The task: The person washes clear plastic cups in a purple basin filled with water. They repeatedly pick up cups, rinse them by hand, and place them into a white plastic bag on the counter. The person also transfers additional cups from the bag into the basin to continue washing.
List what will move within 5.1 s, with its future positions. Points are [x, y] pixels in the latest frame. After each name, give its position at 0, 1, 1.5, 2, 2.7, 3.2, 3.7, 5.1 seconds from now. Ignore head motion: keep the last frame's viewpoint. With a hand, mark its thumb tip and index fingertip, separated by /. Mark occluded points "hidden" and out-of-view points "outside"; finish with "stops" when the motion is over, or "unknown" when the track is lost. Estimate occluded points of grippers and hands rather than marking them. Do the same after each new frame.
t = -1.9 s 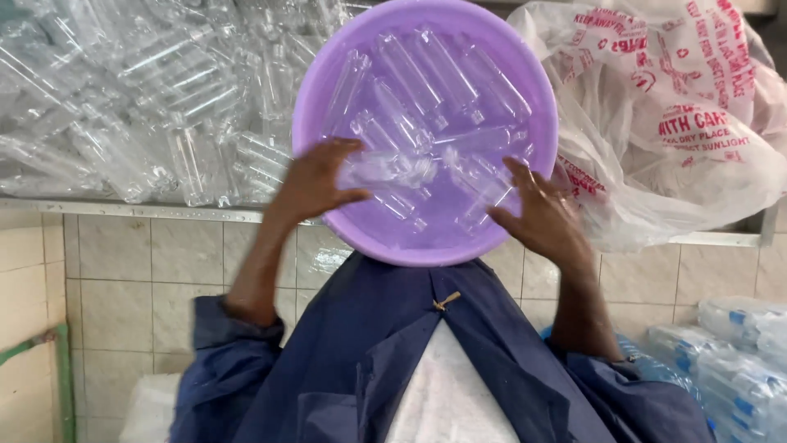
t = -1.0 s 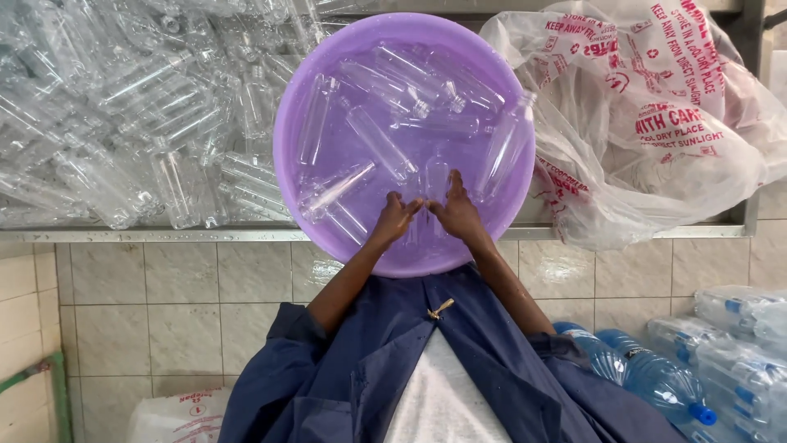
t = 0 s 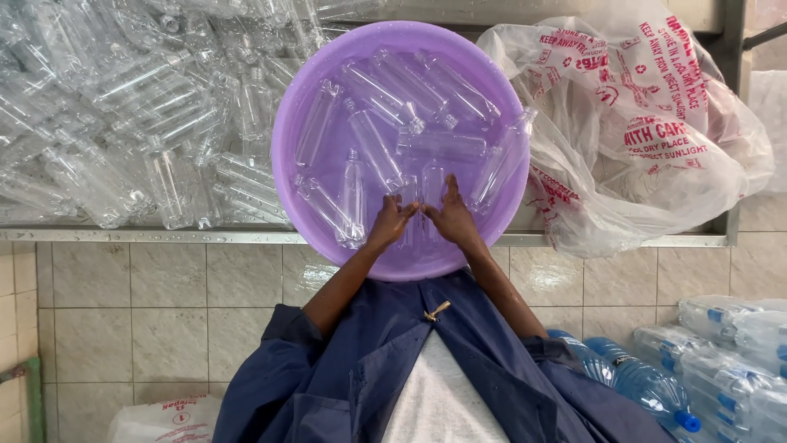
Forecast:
clear plastic bottle: [407, 209] [415, 201] [398, 123] [394, 138] [402, 179] [405, 176] [397, 172] hidden
clear plastic bottle: [433, 193] [453, 192] [445, 101] [436, 114] [444, 162] [471, 159] [465, 154] hidden
left hand: [417, 203]/[398, 202] [427, 222]/[398, 187] [411, 161]/[376, 112] [413, 156]/[370, 125] [387, 137]/[382, 142] [376, 148]/[416, 161] [366, 143]/[409, 159] [375, 150]/[365, 125]
right hand: [420, 205]/[451, 174] [432, 224]/[469, 182] [420, 156]/[470, 106] [414, 158]/[457, 109] [461, 118]/[445, 125] [492, 130]/[447, 162] [484, 123]/[433, 150] [415, 160]/[402, 141]

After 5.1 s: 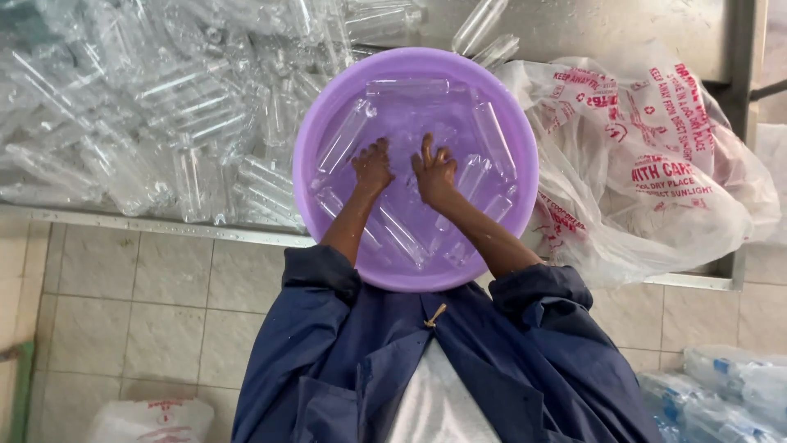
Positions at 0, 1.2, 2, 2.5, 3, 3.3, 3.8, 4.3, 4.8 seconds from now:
clear plastic bottle: [386, 150] [415, 114] [403, 146] [402, 165] [414, 176] [407, 190] [423, 109] [438, 35] [438, 35]
clear plastic bottle: [430, 148] [458, 98] [439, 143] [452, 170] [476, 169] [463, 178] outside stops
clear plastic bottle: [408, 89] [408, 89] [408, 89] [408, 89] [408, 89] [408, 89] [408, 89] [394, 136] [391, 130]
clear plastic bottle: [494, 138] [494, 138] [494, 138] [494, 138] [494, 138] [494, 138] [494, 138] [449, 135] [446, 127]
left hand: [389, 168]/[382, 144] [432, 161]/[398, 102] [415, 159]/[381, 152] [385, 142]/[414, 164] [393, 164]/[427, 181] [383, 173]/[409, 182] [384, 56]/[392, 53] [402, 146]/[384, 116] [400, 152]/[380, 123]
right hand: [428, 179]/[416, 161] [452, 132]/[486, 98] [420, 159]/[448, 152] [467, 137]/[431, 160] [489, 153]/[445, 171] [479, 158]/[437, 180] [484, 44]/[484, 35] [434, 141]/[459, 115] [438, 146]/[456, 114]

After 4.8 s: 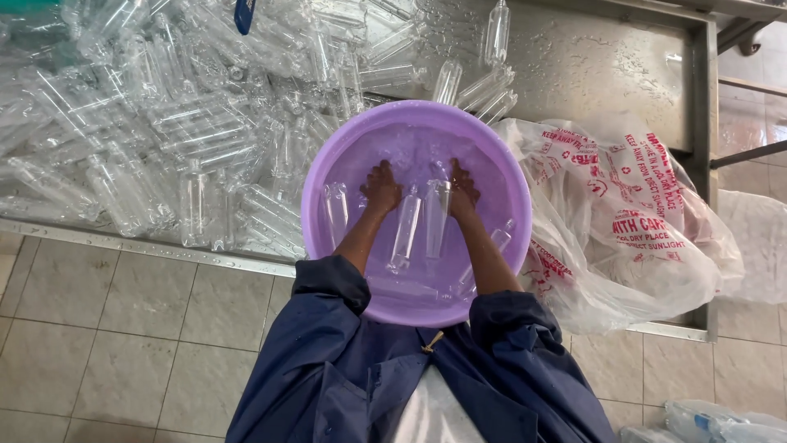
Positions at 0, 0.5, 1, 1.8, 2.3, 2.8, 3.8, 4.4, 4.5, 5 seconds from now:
clear plastic bottle: [393, 166] [413, 136] [437, 120] [400, 179] [426, 171] [431, 174] hidden hidden hidden hidden
clear plastic bottle: [448, 166] [465, 141] [486, 111] [422, 186] [476, 175] [479, 174] hidden hidden hidden hidden
clear plastic bottle: [405, 230] [405, 230] [405, 230] [405, 230] [405, 230] [405, 230] [403, 221] [401, 179] [403, 177] [411, 191]
clear plastic bottle: [437, 221] [437, 221] [437, 221] hidden hidden hidden [454, 191] [429, 170] [430, 174] [434, 191]
left hand: [401, 186]/[384, 159] [428, 170]/[405, 131] [449, 148]/[426, 92] [406, 186]/[380, 172] [395, 144]/[435, 168] [396, 143]/[440, 172] [388, 237]/[418, 217] [410, 191]/[385, 171] [411, 190]/[382, 169] [423, 208]/[392, 182]
right hand: [438, 183]/[456, 156] [445, 168]/[472, 136] [454, 144]/[490, 104] [405, 184]/[438, 171] [452, 176]/[441, 180] [458, 174]/[448, 181] [457, 167]/[462, 171] [421, 184]/[426, 150] [417, 184]/[432, 157] [417, 188]/[438, 172]

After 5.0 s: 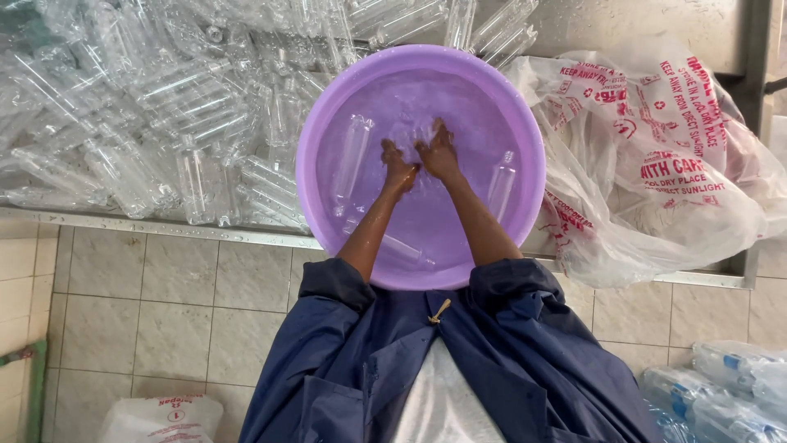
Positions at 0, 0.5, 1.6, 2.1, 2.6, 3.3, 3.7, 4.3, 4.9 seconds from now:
clear plastic bottle: [403, 148] [401, 148] [408, 131] [406, 162] [424, 128] [426, 132] [390, 80] hidden hidden
clear plastic bottle: [427, 145] [427, 147] [445, 124] [435, 161] [480, 126] [488, 128] [437, 92] hidden hidden
clear plastic bottle: [353, 160] [353, 160] [353, 160] [353, 160] [353, 160] [353, 160] [367, 141] [378, 127] [392, 143]
clear plastic bottle: [500, 191] [500, 191] [500, 191] [500, 191] [500, 191] [500, 191] [500, 191] [480, 183] [425, 143]
left hand: [423, 165]/[387, 138] [427, 167]/[390, 135] [424, 159]/[388, 117] [404, 132]/[397, 139] [395, 108]/[420, 129] [393, 109]/[415, 128] [371, 62]/[372, 65] [366, 165]/[360, 126] [404, 138]/[382, 116]
right hand: [415, 142]/[438, 123] [414, 143]/[440, 122] [427, 138]/[457, 103] [452, 127]/[450, 125] [474, 126]/[449, 141] [467, 135]/[457, 143] [464, 59]/[446, 76] [459, 176]/[507, 150] [409, 143]/[441, 114]

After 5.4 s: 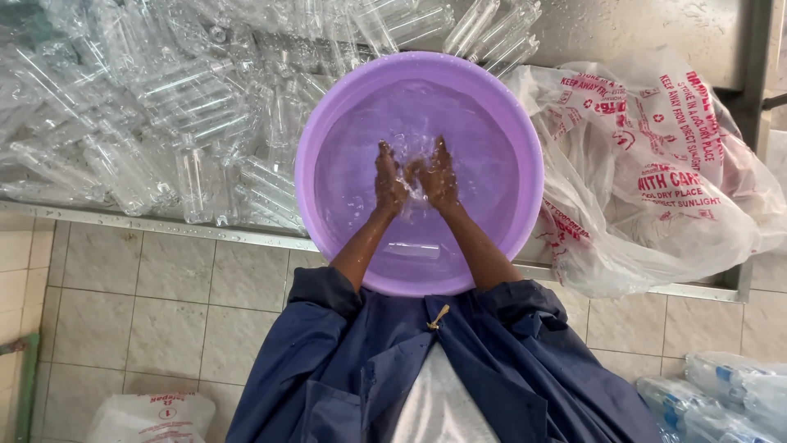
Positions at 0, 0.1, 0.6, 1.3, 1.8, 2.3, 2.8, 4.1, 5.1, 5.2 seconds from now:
clear plastic bottle: [398, 170] [397, 168] [402, 168] [414, 160] [416, 163] [418, 160] [418, 158] hidden hidden hidden
clear plastic bottle: [425, 170] [423, 168] [428, 168] [448, 158] [455, 170] [474, 155] [477, 153] hidden hidden hidden
clear plastic bottle: [411, 250] [411, 250] [411, 250] [411, 250] [411, 250] [411, 250] [411, 250] [439, 211] [407, 213] [421, 207]
left hand: [414, 164]/[379, 140] [413, 165]/[380, 141] [416, 161]/[385, 137] [431, 153]/[401, 109] [414, 125]/[404, 119] [398, 115]/[435, 144] [399, 112]/[434, 141] [437, 236]/[420, 206] [427, 229]/[392, 177] [434, 225]/[409, 174]
right hand: [413, 157]/[441, 132] [415, 158]/[440, 135] [418, 158]/[445, 133] [445, 150]/[450, 128] [470, 137]/[454, 122] [473, 148]/[452, 154] [466, 145]/[452, 148] [453, 188]/[463, 171] [446, 173]/[419, 173] [446, 180]/[413, 183]

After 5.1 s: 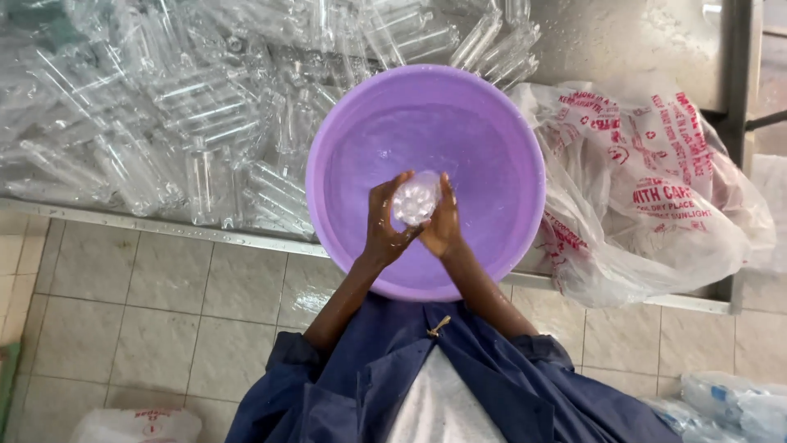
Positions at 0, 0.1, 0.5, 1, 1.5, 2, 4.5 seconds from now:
clear plastic bottle: [416, 199] [431, 193] [435, 172] [435, 184] [452, 193] [441, 185] hidden
left hand: [432, 221]/[400, 170] [439, 217]/[417, 167] [429, 201]/[406, 156] [436, 212]/[417, 168] [450, 227]/[434, 174] [437, 220]/[422, 170] [233, 381]/[230, 369]
right hand: [450, 173]/[424, 172] [450, 179]/[418, 181] [457, 193]/[413, 203] [439, 189]/[423, 188] [435, 195]/[422, 194] [422, 204]/[420, 198] [510, 207]/[496, 164]

